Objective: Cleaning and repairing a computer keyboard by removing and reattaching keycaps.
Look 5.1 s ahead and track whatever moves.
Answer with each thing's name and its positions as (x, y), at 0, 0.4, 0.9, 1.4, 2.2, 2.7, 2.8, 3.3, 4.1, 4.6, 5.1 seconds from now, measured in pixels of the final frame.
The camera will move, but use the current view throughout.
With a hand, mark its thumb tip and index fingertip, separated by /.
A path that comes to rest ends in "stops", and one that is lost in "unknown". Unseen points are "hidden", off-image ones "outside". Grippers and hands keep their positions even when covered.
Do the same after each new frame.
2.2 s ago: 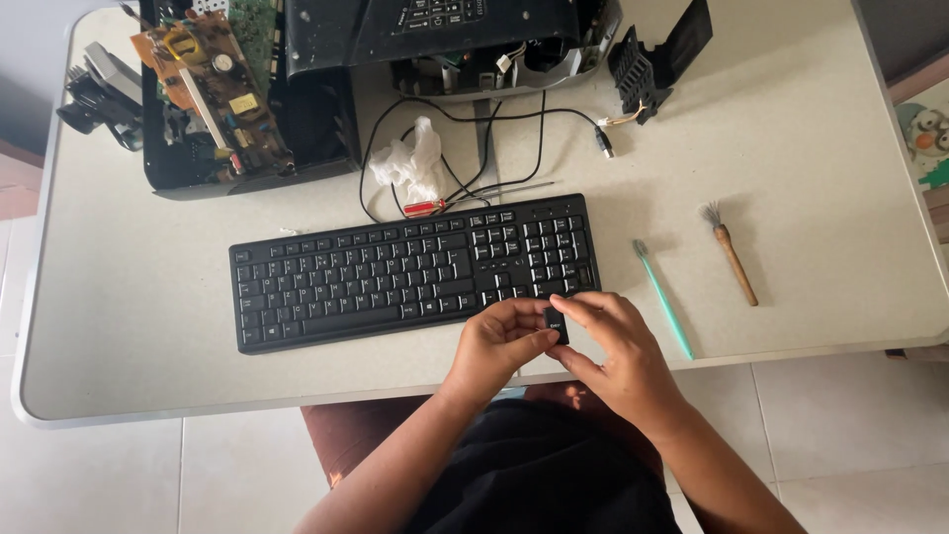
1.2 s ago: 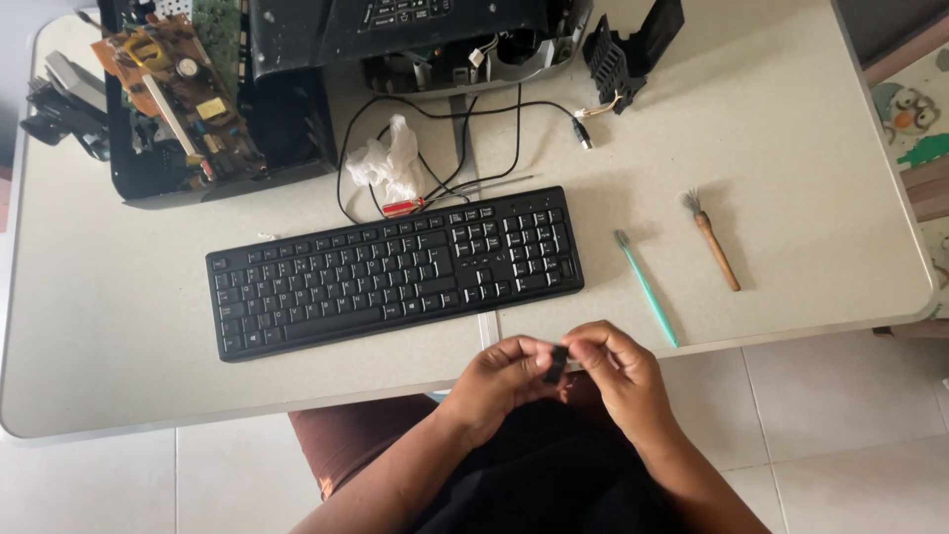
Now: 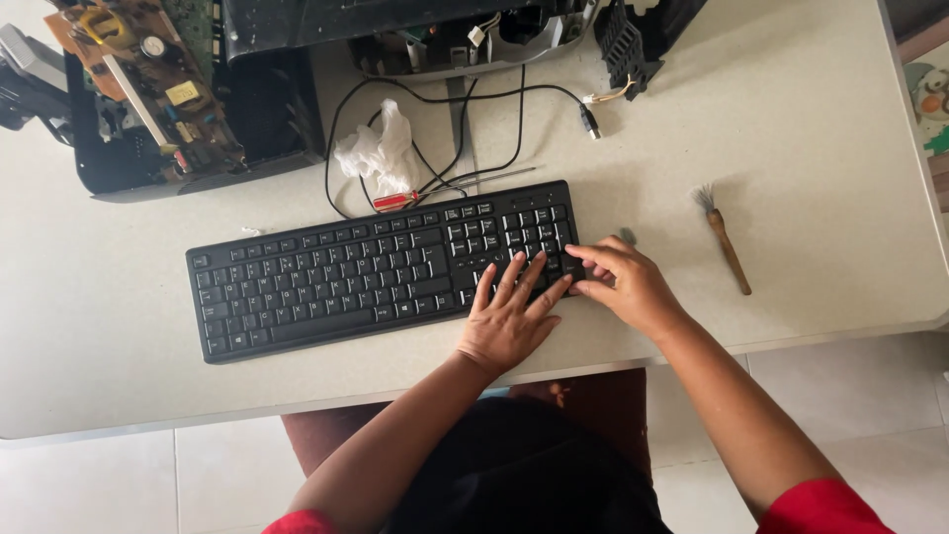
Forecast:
right hand: (578, 288)/(570, 250) (574, 286)/(568, 248) (576, 263)/(582, 238) (564, 256)/(574, 247) (569, 258)/(579, 251) (574, 253)/(581, 245) (586, 252)/(587, 244) (678, 260)/(679, 257) (631, 286)/(630, 258) (576, 282)/(573, 251) (586, 256)/(584, 245)

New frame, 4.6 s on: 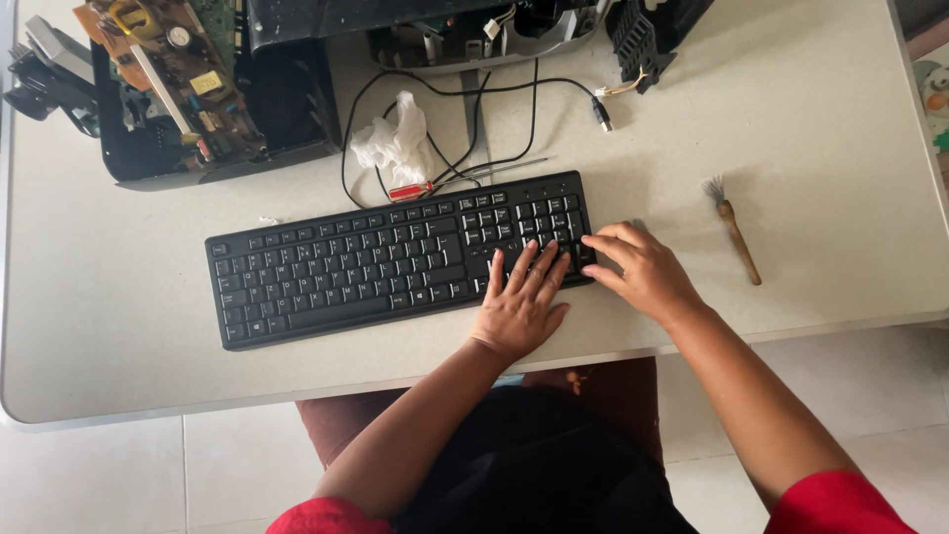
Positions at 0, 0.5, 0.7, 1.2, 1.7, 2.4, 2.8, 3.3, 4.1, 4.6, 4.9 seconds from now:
long black keycap: (586, 257) (589, 251) (587, 251) (585, 256) (585, 257) (584, 252) (587, 257) (590, 269) (539, 300) (544, 314) (545, 319)
green toothbrush: (663, 279) (663, 279) (663, 279) (663, 279) (663, 279) (663, 279) (663, 279) (663, 279) (664, 277) (593, 330) (615, 314)
left hand: (567, 305)/(571, 257) (566, 306)/(568, 256) (566, 306)/(569, 257) (565, 305)/(579, 264) (564, 305)/(580, 265) (564, 304)/(580, 265) (564, 304)/(571, 258) (588, 294)/(577, 251) (535, 311)/(534, 261) (539, 321)/(542, 275) (539, 333)/(548, 288)
right hand: (588, 270)/(585, 238) (597, 245)/(596, 233) (586, 249)/(586, 237) (584, 253)/(581, 239) (585, 270)/(581, 239) (589, 256)/(595, 233) (586, 263)/(594, 246) (590, 268)/(603, 257) (657, 280)/(667, 271) (611, 336)/(599, 323) (626, 320)/(615, 312)

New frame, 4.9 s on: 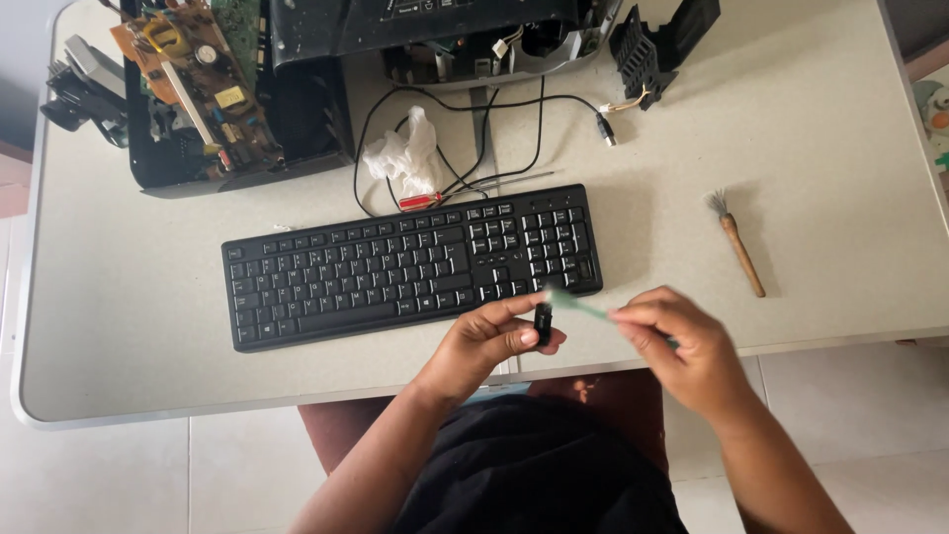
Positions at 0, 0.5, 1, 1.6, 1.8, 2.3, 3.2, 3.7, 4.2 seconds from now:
long black keycap: (543, 323) (547, 332) (546, 302) (587, 282) (587, 267) stops
green toothbrush: (608, 316) (641, 296) (659, 278) stops
left hand: (536, 336)/(546, 294) (545, 342)/(554, 300) (559, 316)/(547, 302) (562, 303)/(556, 281) (558, 287)/(562, 260) (566, 289)/(579, 266) stops
right hand: (620, 324)/(609, 316) (651, 302)/(642, 294) (654, 292)/(651, 267) (586, 303)/(592, 265) (587, 289)/(592, 248) (584, 288)/(584, 246) (583, 282)/(581, 249) (587, 281)/(583, 249) (580, 256)/(589, 247)

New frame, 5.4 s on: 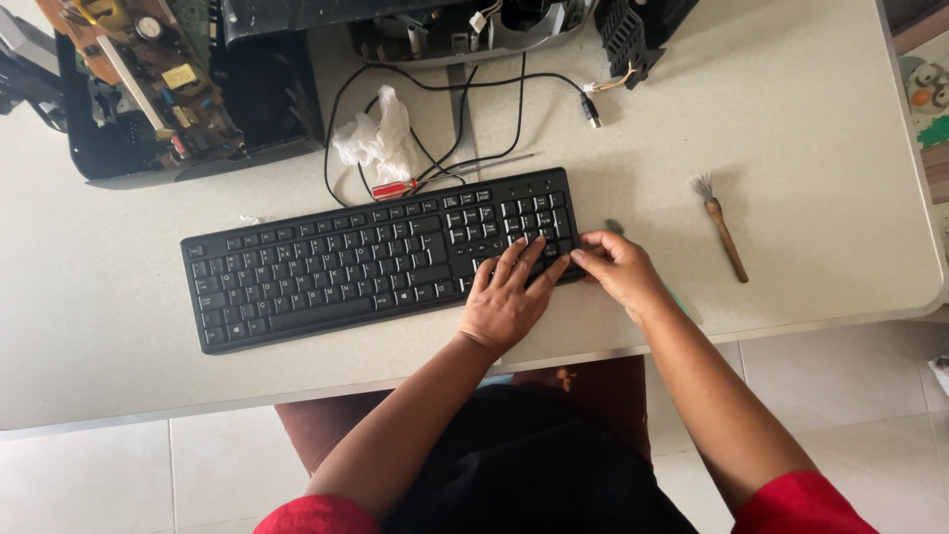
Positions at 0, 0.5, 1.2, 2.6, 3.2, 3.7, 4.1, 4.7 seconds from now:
right hand: (574, 253)/(578, 239) (571, 270)/(564, 238) (580, 275)/(572, 237) (577, 250)/(579, 226) (570, 246)/(576, 235) (570, 247)/(577, 242) stops

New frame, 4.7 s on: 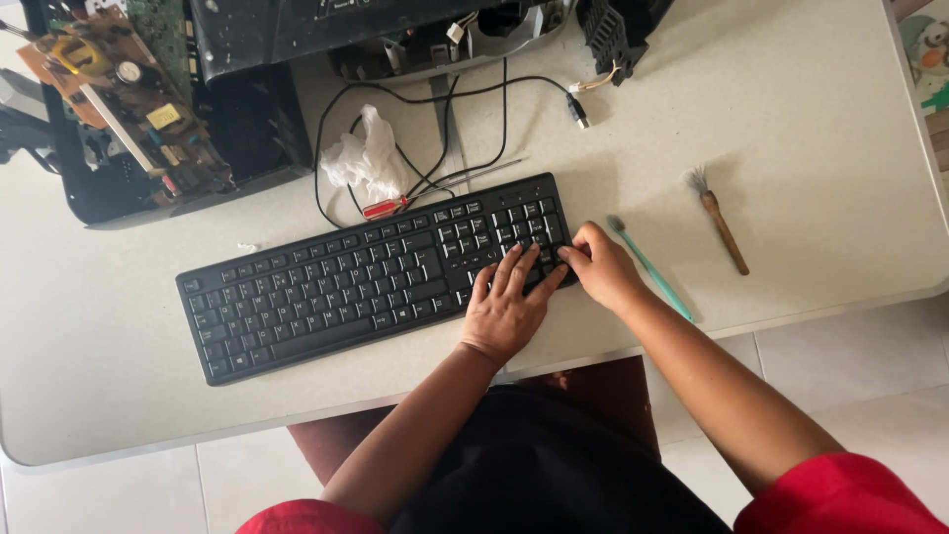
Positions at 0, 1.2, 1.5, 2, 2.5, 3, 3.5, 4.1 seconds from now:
left hand: (544, 290)/(566, 269) (549, 297)/(549, 263) (550, 297)/(548, 265) (538, 304)/(546, 279) (464, 340)/(463, 308) (464, 337)/(454, 300) stops
right hand: (559, 252)/(574, 249) (572, 290)/(563, 267) (558, 291)/(572, 245) (558, 289)/(574, 234) (559, 293)/(577, 238) (553, 276)/(573, 217) (545, 274)/(562, 217) (536, 271)/(552, 211)

